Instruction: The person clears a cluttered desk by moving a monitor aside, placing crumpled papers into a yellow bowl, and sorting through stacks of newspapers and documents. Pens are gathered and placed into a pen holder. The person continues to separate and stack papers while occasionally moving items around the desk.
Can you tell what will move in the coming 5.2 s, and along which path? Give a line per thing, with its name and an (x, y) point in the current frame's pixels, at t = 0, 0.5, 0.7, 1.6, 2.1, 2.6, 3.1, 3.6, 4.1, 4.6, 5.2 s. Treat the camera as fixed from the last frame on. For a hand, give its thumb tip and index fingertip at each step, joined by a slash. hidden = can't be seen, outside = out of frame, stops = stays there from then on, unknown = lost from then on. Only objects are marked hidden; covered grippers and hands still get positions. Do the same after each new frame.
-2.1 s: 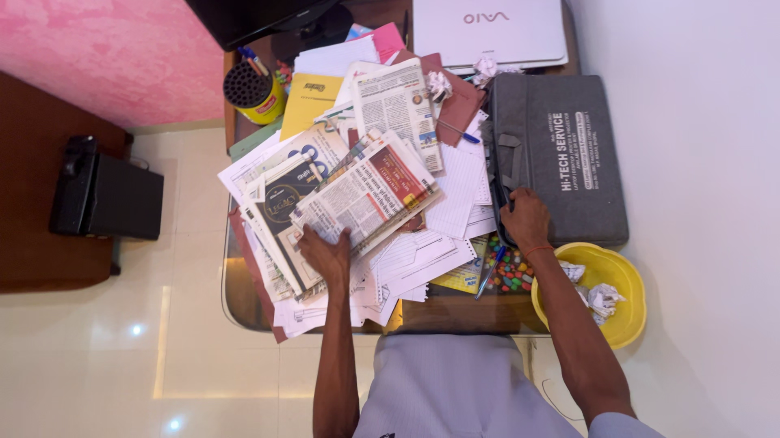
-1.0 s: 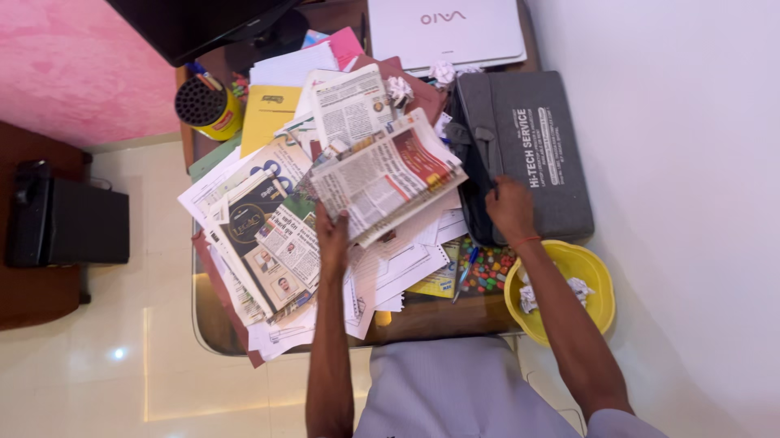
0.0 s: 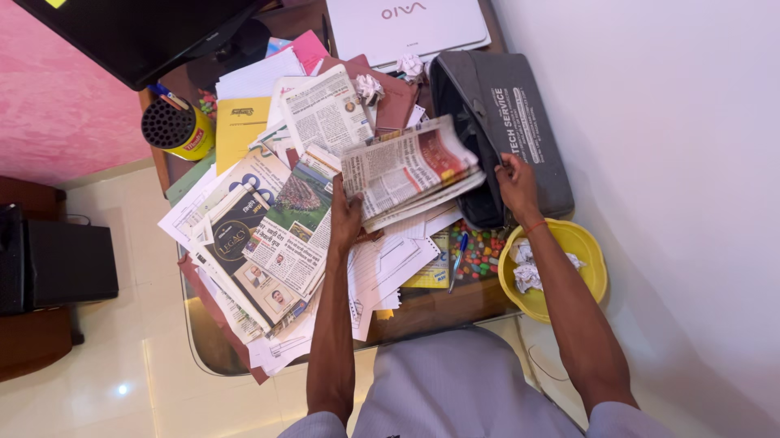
folded newspaper with red ad: (412, 172) (452, 184) (454, 188) hidden hidden hidden hidden hidden hidden hidden hidden
folded newspaper with green aerial photo: (296, 221) (296, 221) (296, 221) (296, 221) (289, 230) (286, 236) (324, 170) (360, 129) (416, 121) (452, 132) hidden
left hand: (361, 193)/(352, 167) (426, 195)/(413, 165) (446, 198)/(437, 169) (326, 231)/(309, 212) (272, 255)/(273, 246) (274, 262)/(262, 242) (303, 198)/(286, 170) (334, 158)/(315, 132) (388, 138)/(371, 112) (452, 116)/(449, 95) (364, 140)/(359, 129)
right hand: (496, 166)/(495, 157) (483, 169)/(487, 157) (476, 171)/(478, 160) (402, 199)/(403, 191) (345, 206)/(357, 168) (364, 205)/(375, 184) (436, 148)/(446, 141) (451, 136)/(458, 124) (477, 123)/(480, 113) (468, 129)/(470, 115) (406, 137)/(401, 128)

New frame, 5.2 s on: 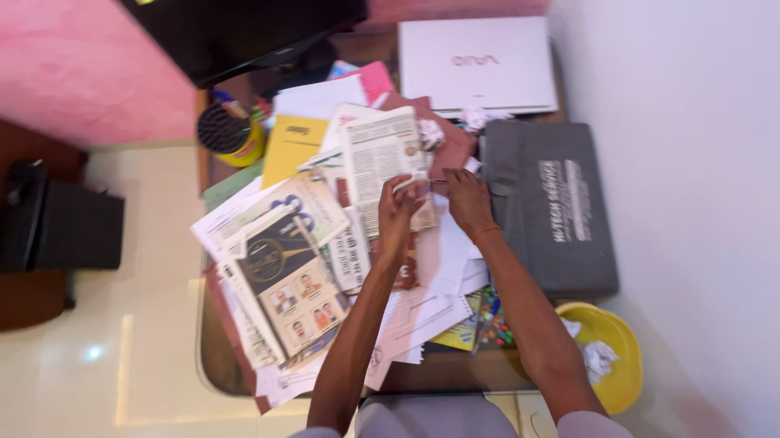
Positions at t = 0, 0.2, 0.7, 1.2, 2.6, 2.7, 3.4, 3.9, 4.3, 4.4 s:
blue-capped pen: (439, 180) (432, 174) (368, 259) (248, 243) (217, 93) (224, 95) (232, 91) hidden hidden hidden
newspaper with black Legacy ad: (286, 286) (286, 286) (286, 286) (286, 286) (286, 286) (286, 286) (286, 286) (286, 286) (279, 268) (288, 268)
left hand: (412, 191)/(409, 176) (329, 232)/(324, 219) (248, 285)/(243, 276) (221, 252)/(225, 247) (259, 169)/(248, 138) (258, 169)/(248, 137) (244, 167)/(245, 135) (252, 193)/(248, 177) (256, 251)/(233, 230) (270, 263)/(253, 242)
right hand: (451, 190)/(448, 179) (444, 183)/(441, 176) (361, 235)/(354, 224) (244, 244)/(250, 231) (231, 95)/(232, 90) (234, 94)/(236, 89) (242, 98)/(245, 99) (285, 198)/(287, 193) (330, 257)/(339, 247) (321, 273)/(332, 257)

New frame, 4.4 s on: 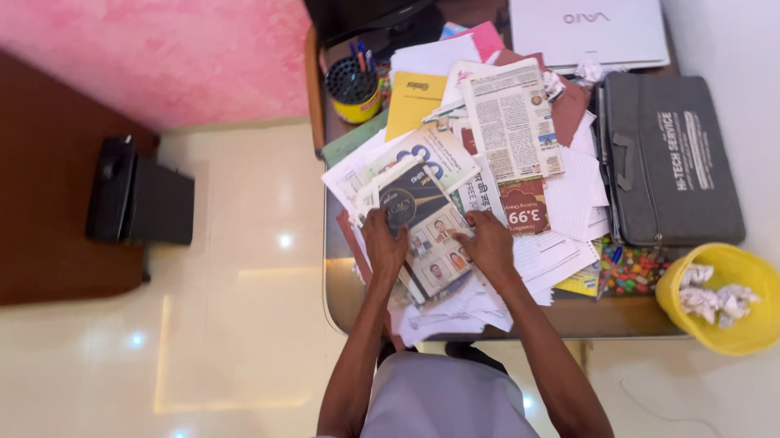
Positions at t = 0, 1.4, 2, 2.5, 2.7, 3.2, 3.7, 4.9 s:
grey laptop bag: (673, 159) (649, 168) (649, 163) (653, 163) (662, 161) (667, 167) (671, 167) (681, 174)
newspaper with black Legacy ad: (420, 231) (535, 201) (574, 196) (587, 204) (587, 192) (590, 197) (605, 197) (594, 212)
left hand: (404, 227)/(386, 207) (492, 212)/(488, 202) (543, 202)/(535, 193) (586, 208)/(583, 200) (607, 207)/(603, 201) (601, 217)/(597, 200) (622, 227)/(624, 203) (610, 259)/(613, 235)
right hand: (455, 235)/(467, 218) (616, 222)/(627, 216) (648, 214)/(650, 213) (650, 213)/(654, 209) (656, 211)/(659, 205) (655, 216)/(658, 210) (651, 217)/(651, 212) (643, 221)/(645, 216)

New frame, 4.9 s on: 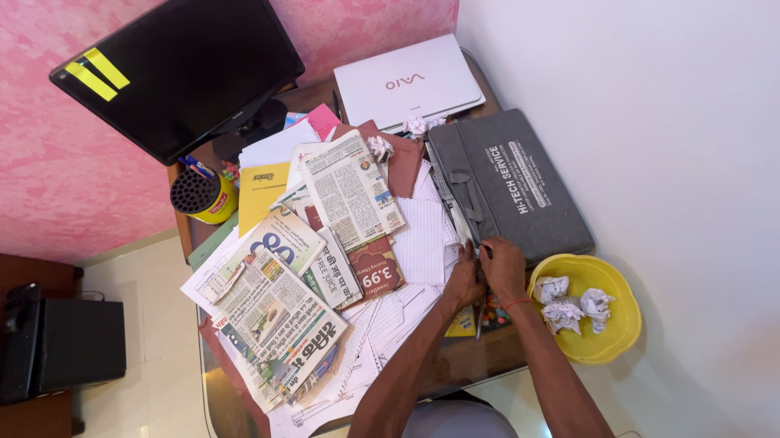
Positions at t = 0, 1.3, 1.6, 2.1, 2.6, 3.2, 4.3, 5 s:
grey laptop bag: (509, 192) (501, 191) (501, 191) (501, 191) (511, 181) (516, 171) (510, 175) (502, 193)
folded newspaper with dense text columns: (351, 192) (343, 187) (348, 251) (362, 239) (393, 205) (448, 173) (443, 181) hidden
folded newspaper with bold Hindi masthead: (278, 326) (278, 326) (278, 326) (278, 326) (278, 326) (278, 326) (278, 326) (296, 313)
left hand: (485, 282)/(484, 257) (286, 252)/(249, 229) (283, 247)/(292, 225) (322, 249)/(315, 236) (359, 217)/(356, 210) (444, 168)/(442, 163) (443, 189)/(434, 162) (272, 309)/(256, 298)
right hand: (481, 247)/(483, 241) (406, 187)/(409, 178) (396, 206)/(397, 197) (417, 209)/(416, 201) (470, 187)/(474, 182) (479, 178)/(482, 173) (458, 200)/(459, 186) (355, 283)/(358, 269)

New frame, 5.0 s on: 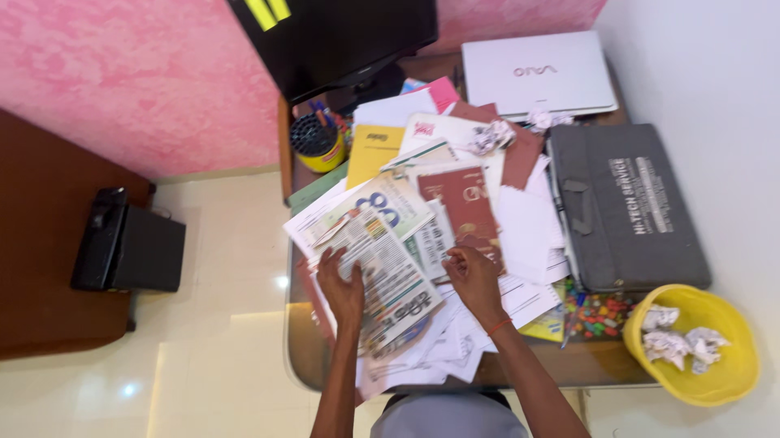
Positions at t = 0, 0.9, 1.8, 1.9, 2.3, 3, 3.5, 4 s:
folded newspaper with bold Hindi masthead: (380, 277) (402, 278) (450, 238) (440, 223) (445, 220) (535, 233) (464, 219) (443, 189)
left hand: (356, 267)/(344, 253) (356, 258)/(342, 244) (393, 238)/(397, 234) (389, 233)/(392, 226) (404, 236)/(398, 215) (493, 229)/(489, 210) (425, 234)/(414, 213) (418, 234)/(414, 218)
right hand: (445, 264)/(450, 251) (458, 267)/(460, 259) (522, 261)/(525, 255) (547, 257)/(555, 252) (574, 246)/(579, 245) (605, 247)/(609, 242) (605, 248)/(608, 241) (589, 253)/(589, 243)

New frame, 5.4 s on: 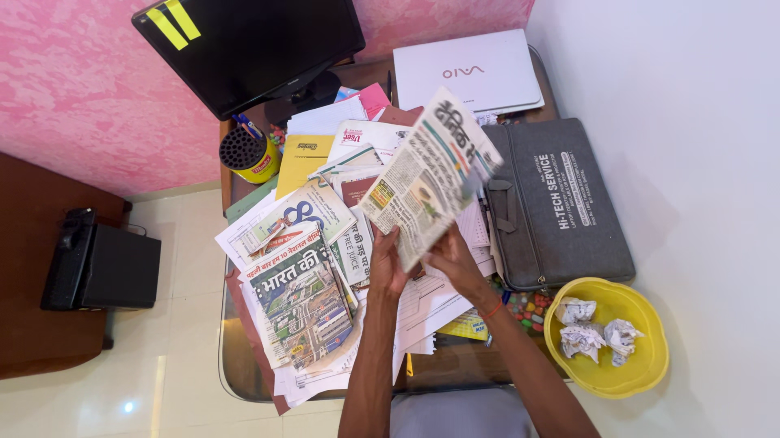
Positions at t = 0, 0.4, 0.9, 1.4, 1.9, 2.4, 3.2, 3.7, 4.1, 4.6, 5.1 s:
grey laptop bag: (553, 203) (553, 203) (558, 194) (568, 195) (567, 193) (555, 196) (547, 204) stops
folded newspaper with bold Hindi masthead: (429, 178) (435, 202) (434, 227) (491, 235) (496, 226) hidden hidden hidden hidden hidden hidden
newspaper with green headline and city photos: (300, 301) (300, 301) (300, 301) (300, 301) (300, 301) (300, 301) (321, 299) (323, 290) (328, 262) (424, 282) (376, 262)
folded newspaper with orange banner: hidden hidden hidden hidden hidden hidden hidden (277, 321) (269, 293) (260, 259) (257, 248)
left hand: (395, 229)/(392, 210) (396, 244)/(393, 234) (392, 247)/(391, 236) (471, 247)/(467, 222) (522, 245)/(523, 231) (523, 249)/(497, 231) (323, 303)/(310, 284) (343, 366)/(333, 309) (289, 285)/(292, 264) (286, 294)/(276, 267) (287, 306)/(294, 263)
right hand: (426, 255)/(430, 215) (462, 234)/(464, 219) (522, 233)/(526, 229) (537, 233)/(544, 228) (527, 235)/(531, 229) (523, 263)/(525, 241) (346, 302)/(361, 289) (371, 289)/(384, 275) (369, 294)/(395, 277) (441, 305)/(445, 291) (403, 288)/(423, 280)

